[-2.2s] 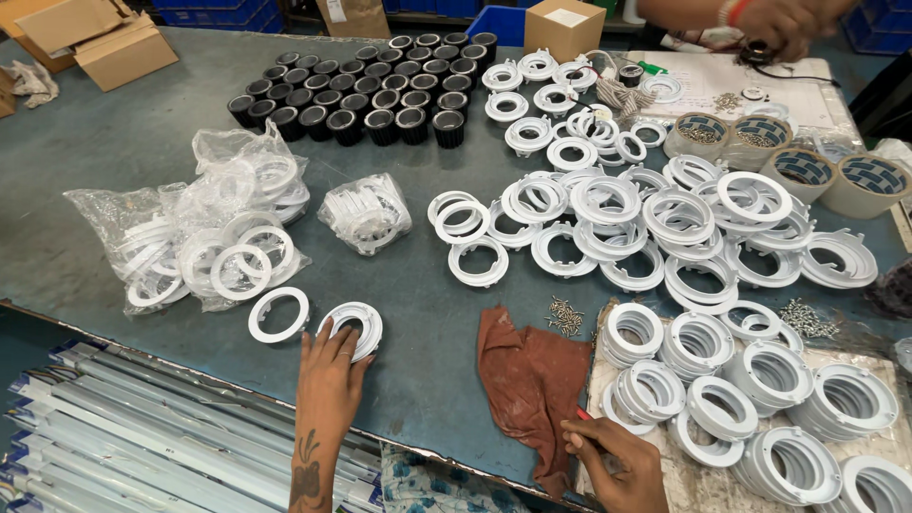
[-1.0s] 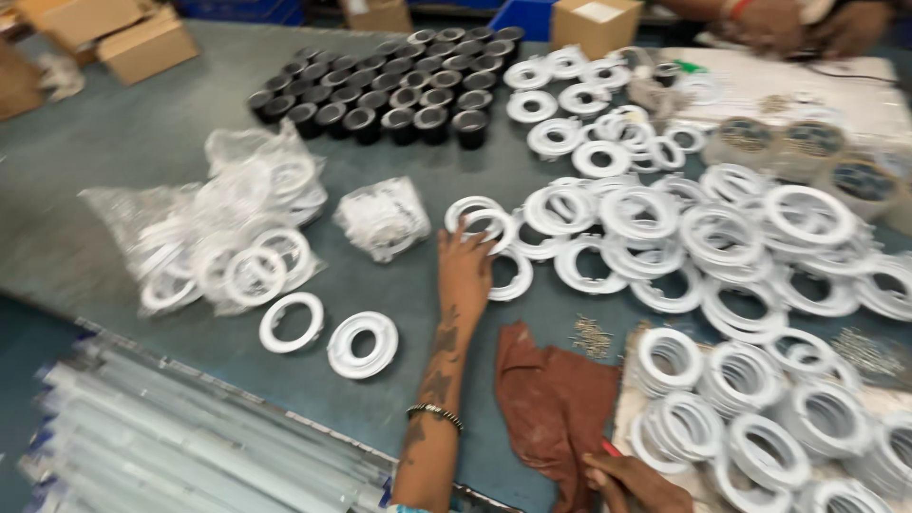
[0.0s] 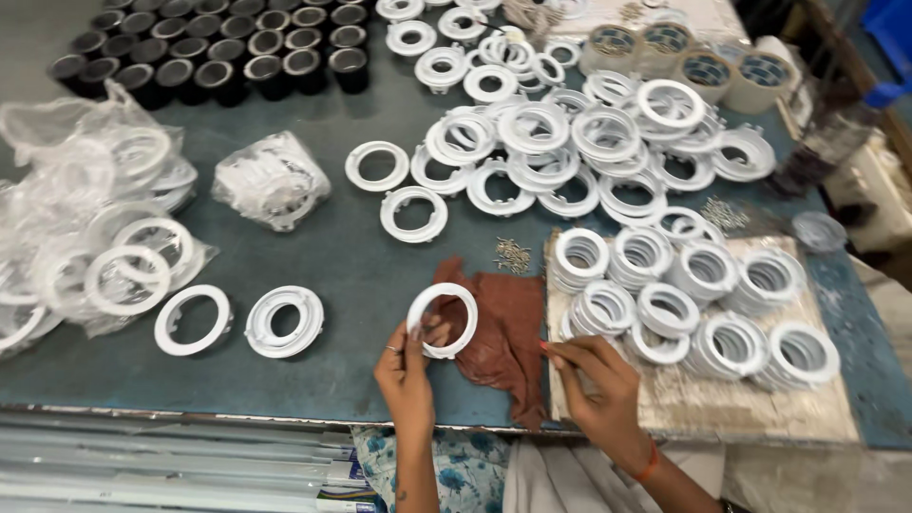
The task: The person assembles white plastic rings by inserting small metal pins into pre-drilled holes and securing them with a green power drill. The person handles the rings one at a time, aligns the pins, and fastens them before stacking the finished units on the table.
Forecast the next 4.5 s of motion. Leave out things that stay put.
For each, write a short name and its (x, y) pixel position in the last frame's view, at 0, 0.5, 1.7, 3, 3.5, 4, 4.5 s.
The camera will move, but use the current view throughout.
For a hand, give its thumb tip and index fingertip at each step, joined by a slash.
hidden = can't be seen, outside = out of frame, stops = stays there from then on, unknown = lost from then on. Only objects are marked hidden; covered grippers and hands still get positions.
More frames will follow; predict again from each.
white outer plastic ring: (442, 321) (499, 353) (493, 378) (497, 357) stops
small white inner ring: hidden hidden hidden hidden (603, 236) (505, 360) (503, 377)
red-handled screwdriver: (547, 346) hidden (618, 384) stops
reddish-brown cloth: (499, 335) (499, 335) (481, 336) (477, 324) stops
left hand: (417, 330)/(427, 315) (470, 346)/(477, 325) (505, 423)/(477, 345) (518, 393)/(470, 322) (513, 390)/(463, 325) (508, 407)/(451, 343) (530, 413)/(485, 344)
right hand: (556, 359)/(551, 344) (561, 380)/(544, 337) (561, 434)/(546, 405) (630, 287)/(628, 268) (598, 270)/(599, 256) (545, 359)/(525, 365) (546, 388)/(530, 376)

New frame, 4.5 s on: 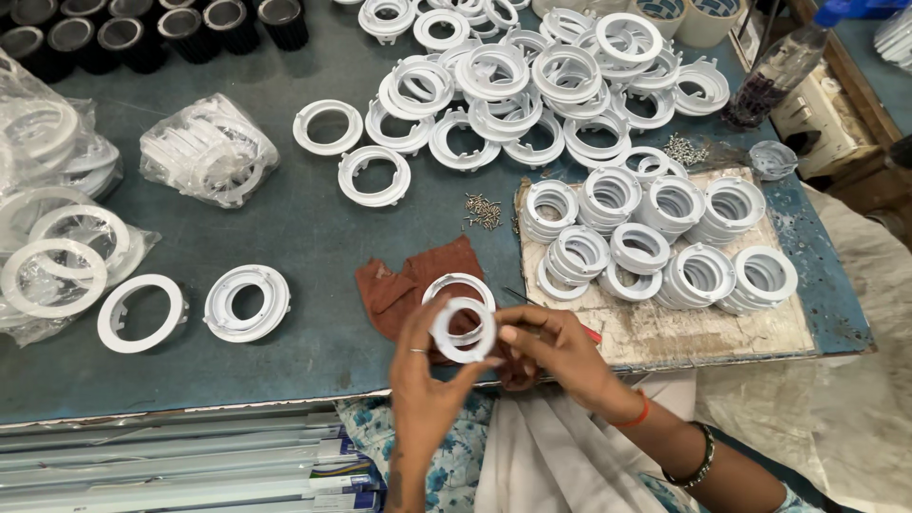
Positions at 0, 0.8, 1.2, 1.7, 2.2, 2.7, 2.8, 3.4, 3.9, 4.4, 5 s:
white outer plastic ring: (459, 306) (458, 312) (469, 313) (477, 310) stops
small white inner ring: (463, 329) (458, 306) (461, 303) (463, 298) (460, 300) (460, 300) (459, 300) (459, 301) (460, 304) (460, 305) (465, 295)
left hand: (493, 360)/(442, 298) (476, 344)/(426, 272) (486, 339)/(435, 272) (481, 333)/(434, 265) (476, 335)/(435, 268) (477, 339)/(435, 269) (478, 340)/(435, 269) (480, 338)/(431, 271) (479, 338)/(430, 271) (477, 338)/(430, 269) (480, 331)/(451, 280)
right hand: (506, 334)/(489, 325) (481, 302)/(476, 292) (467, 295)/(466, 283) (483, 327)/(473, 316) (485, 298)/(478, 293) (475, 288)/(471, 277) (465, 289)/(469, 276) (478, 294)/(456, 273) (479, 297)/(453, 283) (481, 299)/(453, 284) (509, 312)/(490, 298)

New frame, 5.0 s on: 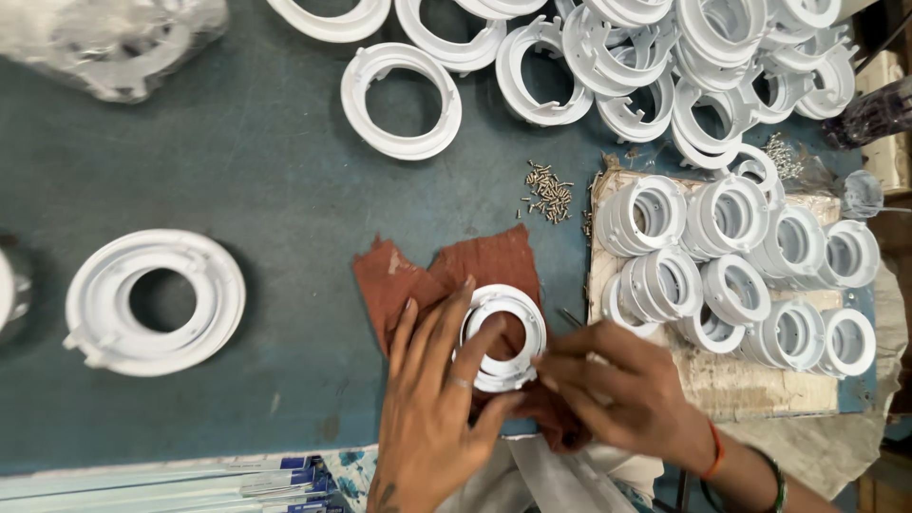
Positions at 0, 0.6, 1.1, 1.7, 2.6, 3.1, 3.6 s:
left hand: (514, 393)/(495, 319) (514, 382)/(501, 356) (513, 379)/(500, 354) (516, 379)/(500, 349) (519, 381)/(496, 343) (516, 377)/(493, 321) (515, 374)/(487, 312)
right hand: (559, 376)/(545, 360) (582, 380)/(537, 336) (552, 357)/(524, 337) (553, 360)/(528, 342) (563, 362)/(518, 346) (567, 361)/(519, 343) (564, 357)/(515, 335)

